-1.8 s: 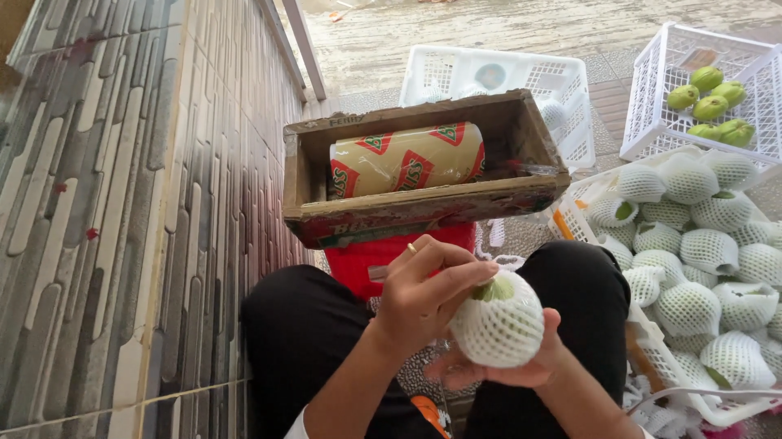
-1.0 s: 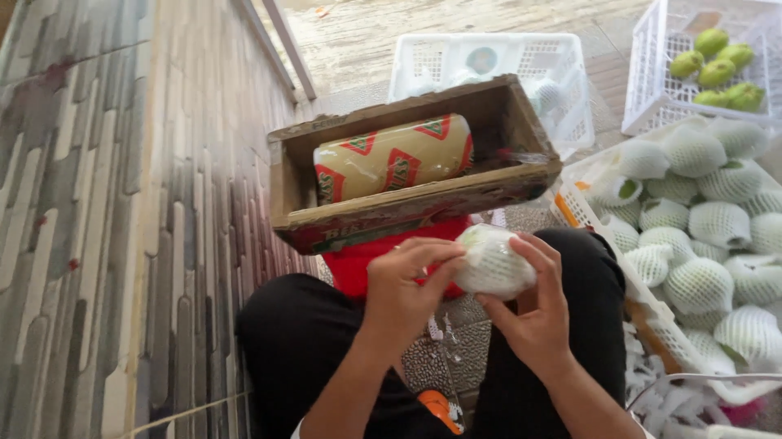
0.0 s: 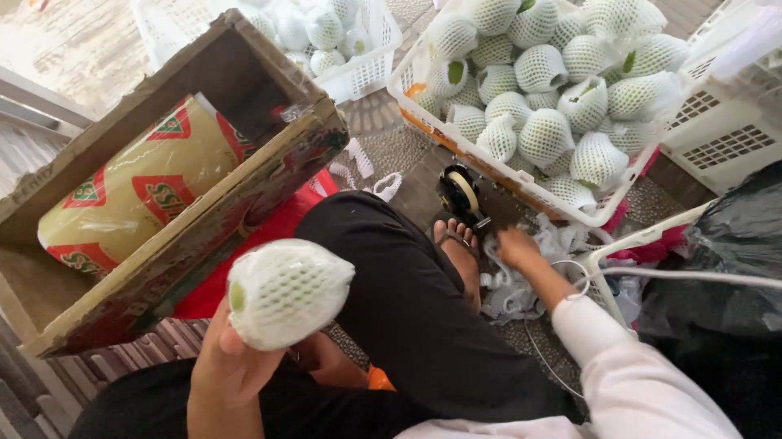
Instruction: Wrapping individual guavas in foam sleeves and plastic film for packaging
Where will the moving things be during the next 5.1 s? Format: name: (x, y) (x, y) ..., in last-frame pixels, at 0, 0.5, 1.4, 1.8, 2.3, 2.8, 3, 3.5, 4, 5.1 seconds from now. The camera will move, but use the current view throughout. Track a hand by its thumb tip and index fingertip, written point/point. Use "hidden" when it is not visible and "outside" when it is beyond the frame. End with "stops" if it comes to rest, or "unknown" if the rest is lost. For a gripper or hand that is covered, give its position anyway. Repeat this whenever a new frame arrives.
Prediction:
guava in foam sleeve and film: (288, 293) (287, 292) (297, 290) (307, 282) (315, 270) (298, 276) (299, 291) (305, 284) stops
left hand: (217, 335)/(275, 255) (238, 342)/(288, 255) (251, 342)/(297, 251) (267, 331)/(300, 246) (319, 294)/(286, 226) (300, 304)/(279, 229) (300, 304)/(291, 245) (294, 312)/(283, 229) (302, 309)/(288, 227) (293, 313)/(288, 225)
right hand: (498, 254)/(500, 242) (481, 214)/(486, 221) (492, 233)/(490, 249) (489, 227)/(490, 244) (396, 292)/(442, 309) (248, 345)/(313, 344) (216, 325)/(278, 344) (356, 260)/(410, 280) (318, 266)/(380, 285) (269, 312)/(346, 331)

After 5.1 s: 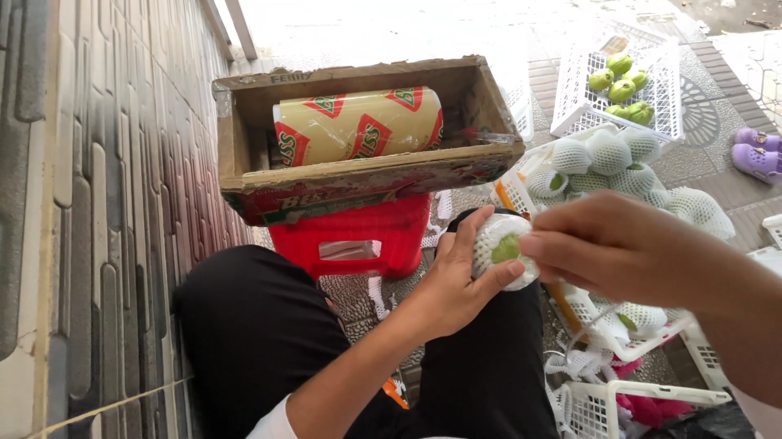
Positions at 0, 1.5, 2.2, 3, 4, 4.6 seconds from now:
left hand: (515, 261)/(491, 208) (502, 241)/(499, 206) (517, 256)/(514, 215) (472, 227)/(469, 212) (465, 223)/(465, 208) (489, 230)/(477, 212)
right hand: (521, 247)/(567, 289) (526, 264)/(540, 303) (532, 283)/(560, 318) (505, 290)/(511, 301) (516, 313)/(507, 325) (582, 270)/(597, 307)

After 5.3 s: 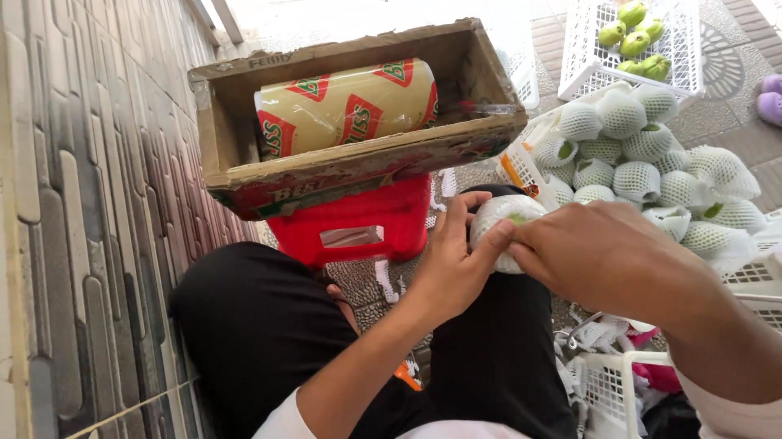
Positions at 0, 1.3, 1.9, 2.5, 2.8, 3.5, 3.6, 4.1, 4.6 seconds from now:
guava in foam sleeve and film: (507, 232) (500, 231) (554, 205) (493, 75) (481, 87) stops
wooden film dispenser box: (357, 119) (357, 119) (357, 119) (357, 119) (357, 119) (344, 114) (330, 115) (373, 121) (375, 129)
roll of plastic film: (346, 109) (346, 109) (346, 109) (346, 109) (346, 109) (326, 99) (310, 100) (353, 107) (357, 116)
red plastic stool: (351, 223) (351, 223) (351, 223) (351, 223) (351, 223) (338, 209) (331, 213) (369, 215) (376, 224)
left hand: (503, 223)/(489, 199) (500, 223)/(483, 198) (572, 216)/(538, 169) (629, 242)/(631, 221) (575, 290)/(585, 286) (272, 198)/(299, 209) (262, 196)/(293, 205) (328, 203)/(337, 227) (345, 216)/(348, 234)
right hand: (515, 249)/(551, 267) (533, 239)/(564, 232) (621, 228)/(566, 164) (519, 88)/(502, 92) (518, 183)/(505, 180) (412, 145)/(403, 92) (399, 147)/(396, 111) (442, 151)/(445, 133) (416, 175)/(429, 152)

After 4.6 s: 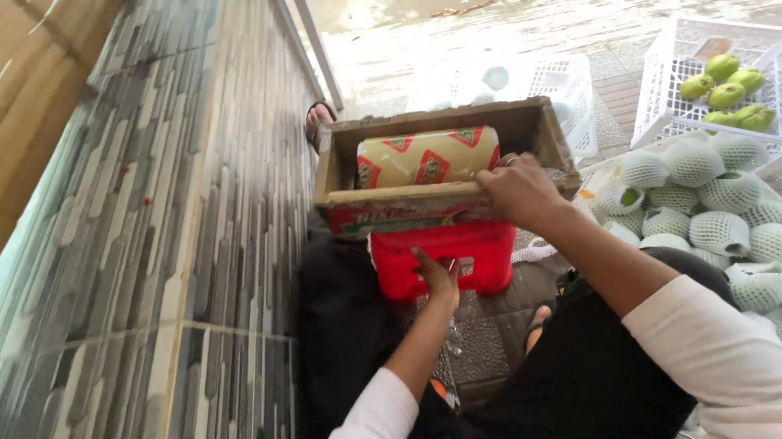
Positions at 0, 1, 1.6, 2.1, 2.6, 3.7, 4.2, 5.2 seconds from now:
large guava in foam sleeve: hidden (736, 285) outside (537, 170) (561, 112) (561, 127) (537, 141) (570, 116)
wooden film dispenser box: (442, 168) (477, 161) stops
roll of plastic film: (428, 159) (462, 156) (462, 156) (462, 156) (460, 157) (457, 165) (457, 165) (461, 154)
red plastic stool: (442, 259) (470, 264) stops
left hand: (414, 247)/(417, 267) (482, 287)/(467, 284) (545, 261)/(556, 249) (498, 182)/(515, 184) (395, 150)/(374, 141) (499, 112)/(493, 120) (500, 121)/(505, 117) (418, 108)/(409, 110)
right hand: (477, 210)/(491, 189) (706, 305)/(739, 268) outside (640, 199)/(624, 137) (582, 108)/(544, 111) (581, 160)/(531, 99) (561, 164)/(511, 138) (608, 132)/(550, 122)

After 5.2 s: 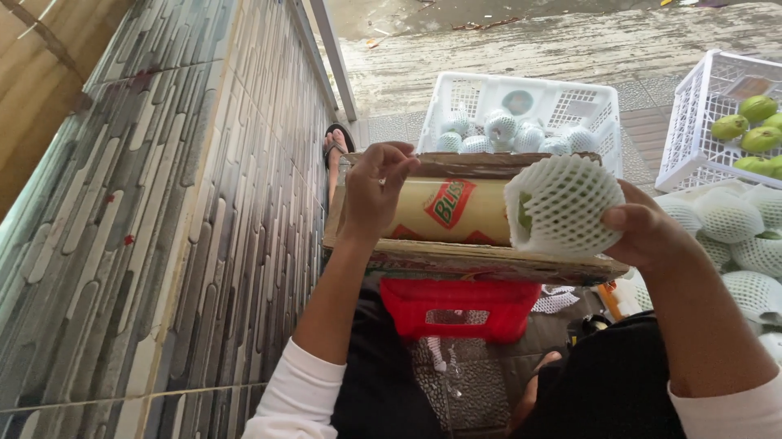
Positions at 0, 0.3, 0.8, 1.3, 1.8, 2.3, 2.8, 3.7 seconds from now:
large guava in foam sleeve: (563, 206) (565, 205) (581, 180) (532, 207) (487, 213) (482, 208) (478, 203) (477, 226)
left hand: (415, 161)/(406, 161) (504, 227)/(502, 168) (507, 156)/(493, 184) (512, 98)/(518, 114) (563, 60)/(518, 94) (552, 202)/(559, 210) (495, 288)/(504, 288) (457, 191)/(477, 208)
right hand: (604, 218)/(547, 191) (606, 219)/(549, 185) (621, 162)/(580, 160) (576, 199)/(523, 185) (517, 201)/(480, 200) (537, 176)/(494, 194) (504, 190)/(471, 204) (486, 279)/(499, 183)

